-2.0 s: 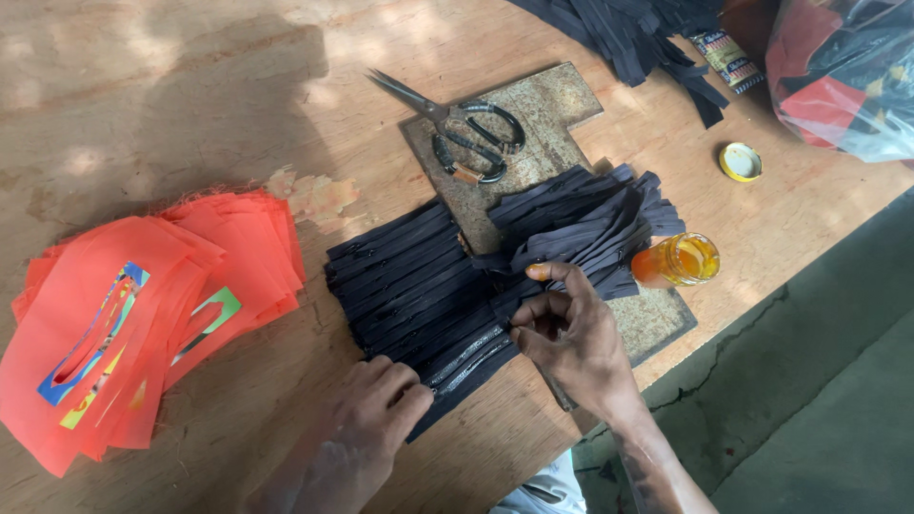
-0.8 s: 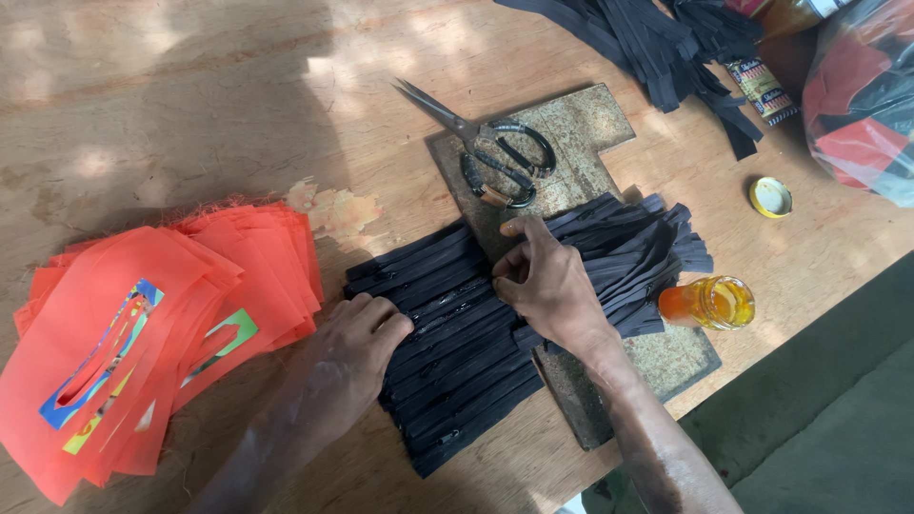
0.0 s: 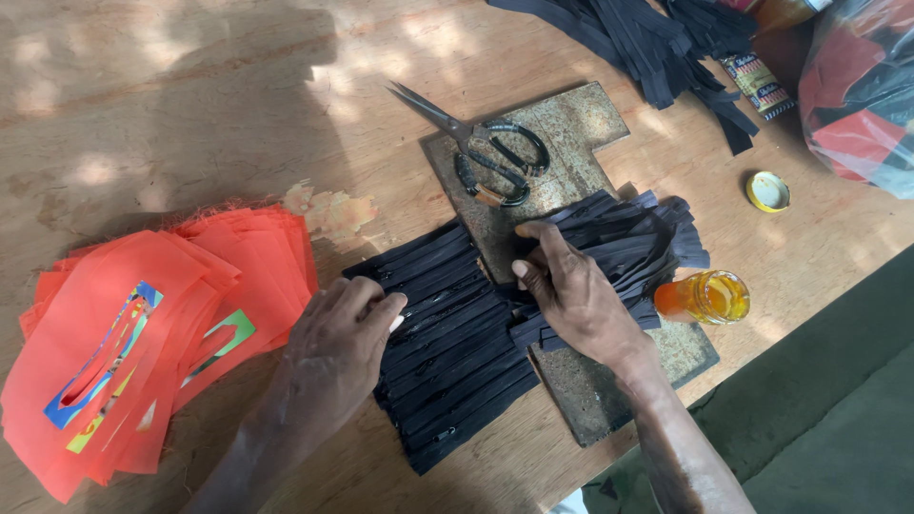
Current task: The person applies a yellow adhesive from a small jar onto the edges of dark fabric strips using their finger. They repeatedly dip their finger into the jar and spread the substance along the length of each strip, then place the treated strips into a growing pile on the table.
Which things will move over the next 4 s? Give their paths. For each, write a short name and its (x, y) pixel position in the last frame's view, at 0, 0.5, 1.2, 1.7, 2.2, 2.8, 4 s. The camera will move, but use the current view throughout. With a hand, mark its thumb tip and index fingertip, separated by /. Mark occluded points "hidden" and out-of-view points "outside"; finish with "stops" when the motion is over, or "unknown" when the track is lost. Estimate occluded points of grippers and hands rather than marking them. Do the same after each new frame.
dark zipper strip: hidden hidden (627, 292) (637, 295) (659, 391) (678, 379) (679, 375)
left hand: (396, 326)/(401, 297) (506, 342)/(511, 315) (620, 337)/(606, 316) (619, 322)/(609, 325) (673, 378)/(676, 371) (681, 371)/(689, 372) (674, 380)/(674, 358)
right hand: (519, 265)/(521, 233) (564, 272)/(574, 229) (740, 313)/(756, 271) (777, 333)/(802, 283) (789, 383)/(813, 343) (770, 375)/(800, 341) (733, 382)/(776, 341)

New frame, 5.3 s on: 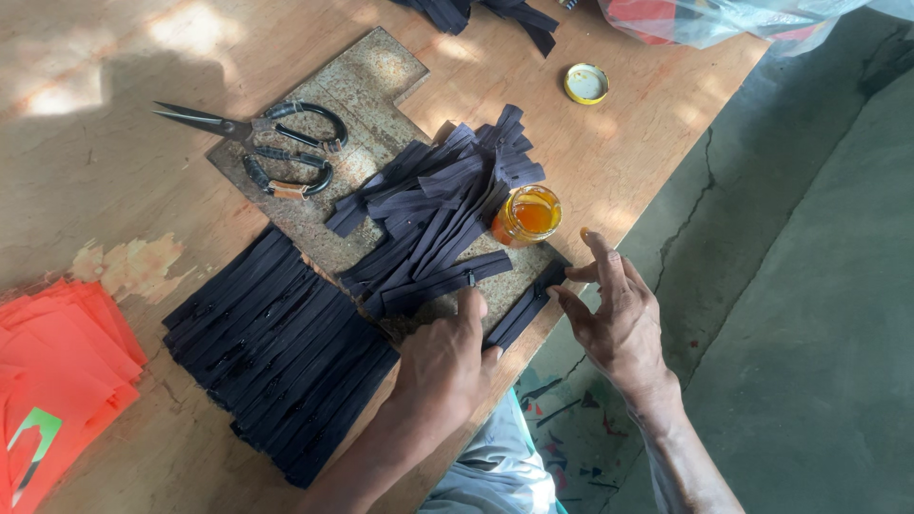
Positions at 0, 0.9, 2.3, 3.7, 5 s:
dark zipper strip: (520, 316) (531, 301) (521, 297) (527, 300) (524, 314)
left hand: (496, 350)/(478, 318) (536, 314)/(539, 277) (515, 285)/(525, 259) (527, 288)/(531, 267) (528, 289)/(527, 281)
right hand: (553, 297)/(590, 233) (529, 250)/(561, 140) (549, 260)/(513, 215) (614, 325)/(639, 247) (551, 362)/(577, 268)

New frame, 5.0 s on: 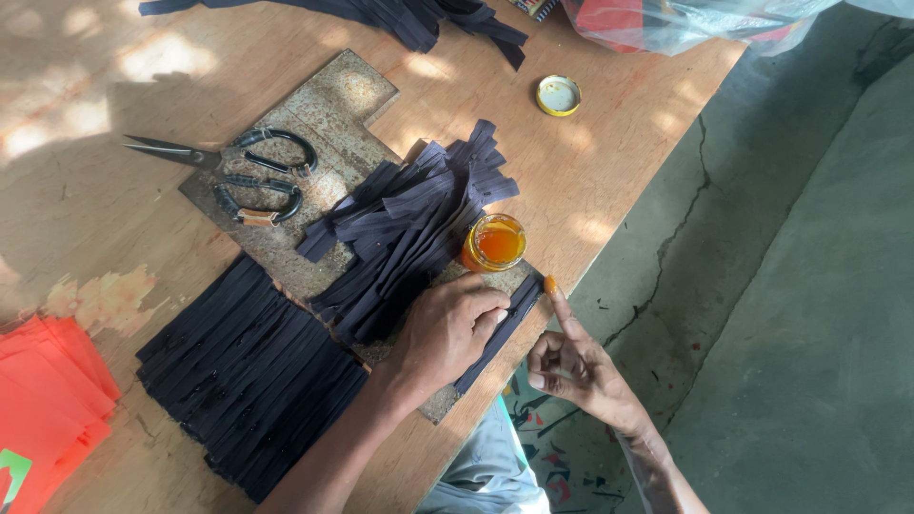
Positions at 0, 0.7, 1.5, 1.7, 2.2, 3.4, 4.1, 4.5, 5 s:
dark zipper strip: (498, 336) (497, 335) (497, 329) (497, 331) (498, 332) (515, 321) (491, 331) (488, 324) (490, 324)
left hand: (502, 311)/(501, 302) (498, 307)/(497, 305) (486, 330)/(497, 293) (494, 321)/(506, 304) (499, 307)/(501, 310) (506, 341)/(517, 305) (460, 363)/(461, 359) (463, 371)/(463, 355) (464, 369)/(464, 351)
right hand: (531, 382)/(554, 285) (498, 430)/(501, 342) (526, 425)/(492, 365) (526, 430)/(478, 378) (524, 432)/(476, 381) (502, 367)/(535, 280) (537, 294)/(569, 246) (532, 285)/(568, 236) (533, 285)/(576, 238)

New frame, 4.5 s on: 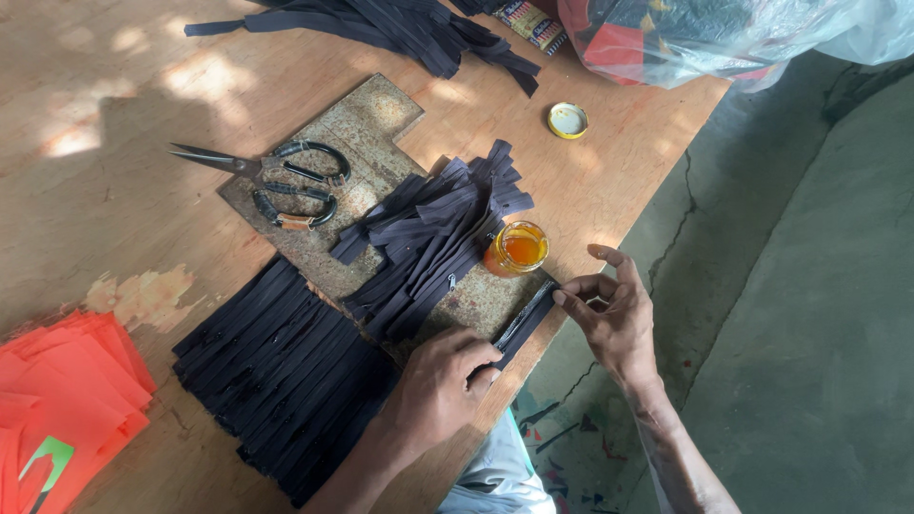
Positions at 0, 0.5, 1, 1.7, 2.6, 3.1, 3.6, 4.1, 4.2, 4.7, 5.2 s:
left hand: (495, 374)/(495, 360) (495, 373)/(495, 356) (494, 370)/(492, 354) (488, 363)/(489, 355) (488, 358)/(489, 349) (490, 357)/(490, 353) (489, 356)/(491, 351) (493, 355)/(492, 352) (492, 355)/(492, 353) (495, 352)/(491, 350) (489, 358)/(489, 352)
right hand: (558, 295)/(591, 251) (559, 296)/(598, 253) (553, 293)/(606, 238) (540, 285)/(505, 244) (580, 308)/(565, 241) (563, 306)/(543, 256) (566, 379)/(580, 292) (552, 388)/(562, 295) (549, 391)/(561, 301) (542, 395)/(566, 300) (511, 437)/(513, 356)

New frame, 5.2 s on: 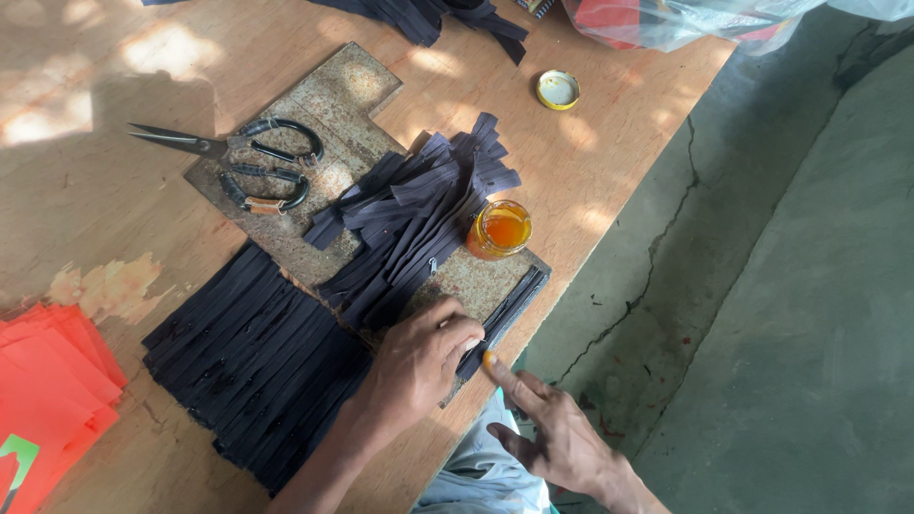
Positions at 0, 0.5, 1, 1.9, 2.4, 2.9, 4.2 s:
dark zipper strip: (501, 321) (502, 320) (503, 323) (502, 325) (500, 324) (504, 323) (386, 291)
left hand: (474, 346)/(474, 339) (470, 342)/(471, 335) (474, 343)/(472, 339) (473, 344)/(472, 338) (473, 342)/(471, 338) (473, 341)/(472, 339) (333, 325)/(359, 318)
right hand: (498, 425)/(499, 343) (527, 407)/(504, 352) (537, 424)/(484, 373) (565, 400)/(507, 350) (550, 399)/(494, 356) (591, 295)/(607, 241) (466, 243)/(499, 169)

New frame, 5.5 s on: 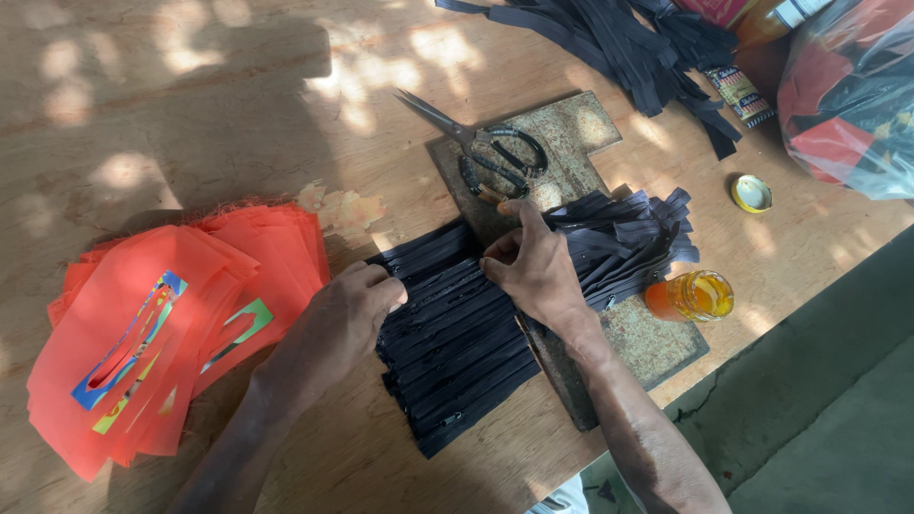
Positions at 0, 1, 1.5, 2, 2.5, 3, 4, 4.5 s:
dark zipper strip: hidden hidden hidden hidden (655, 240) (613, 222) (652, 380) (656, 371)
left hand: (398, 304)/(396, 306) (401, 308)/(394, 299) (556, 296)/(564, 278) (654, 246)/(662, 227) (636, 230)/(631, 234) (595, 228)/(607, 221) (661, 370)/(674, 359) (677, 373)/(681, 356)
right hand: (488, 263)/(507, 206) (609, 228)/(635, 181) (755, 278)/(820, 232) (795, 300)/(822, 259) (793, 312)/(843, 268) (823, 334)/(853, 307) (810, 358)/(846, 329) (777, 367)/(811, 343)

